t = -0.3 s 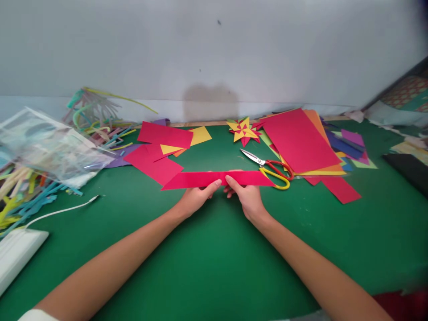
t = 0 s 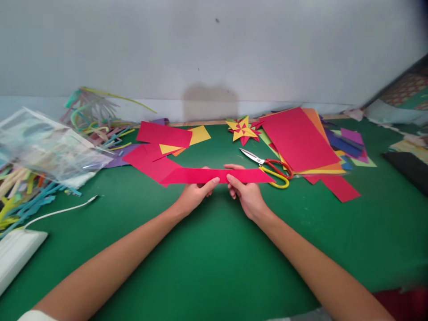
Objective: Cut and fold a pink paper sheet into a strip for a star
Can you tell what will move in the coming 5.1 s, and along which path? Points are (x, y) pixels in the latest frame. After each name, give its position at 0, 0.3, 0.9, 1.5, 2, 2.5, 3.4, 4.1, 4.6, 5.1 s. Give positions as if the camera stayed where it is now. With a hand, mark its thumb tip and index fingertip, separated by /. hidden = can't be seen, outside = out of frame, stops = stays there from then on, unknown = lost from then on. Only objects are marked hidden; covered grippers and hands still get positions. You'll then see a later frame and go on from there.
left hand: (221, 179)/(215, 180) (224, 185)/(218, 173) (224, 186)/(218, 177) (216, 173)/(213, 184) (215, 174)/(210, 187) (213, 172)/(210, 182) (212, 175)/(215, 194) (213, 174)/(213, 188) (212, 172)/(209, 176) (214, 171)/(212, 175)
right hand: (228, 174)/(228, 175) (233, 172)/(230, 169) (237, 170)/(239, 175) (234, 171)/(232, 178) (231, 177)/(227, 168) (228, 189)/(215, 179) (229, 188)/(218, 177) (226, 192)/(216, 181) (225, 178)/(226, 173) (225, 178)/(222, 182)

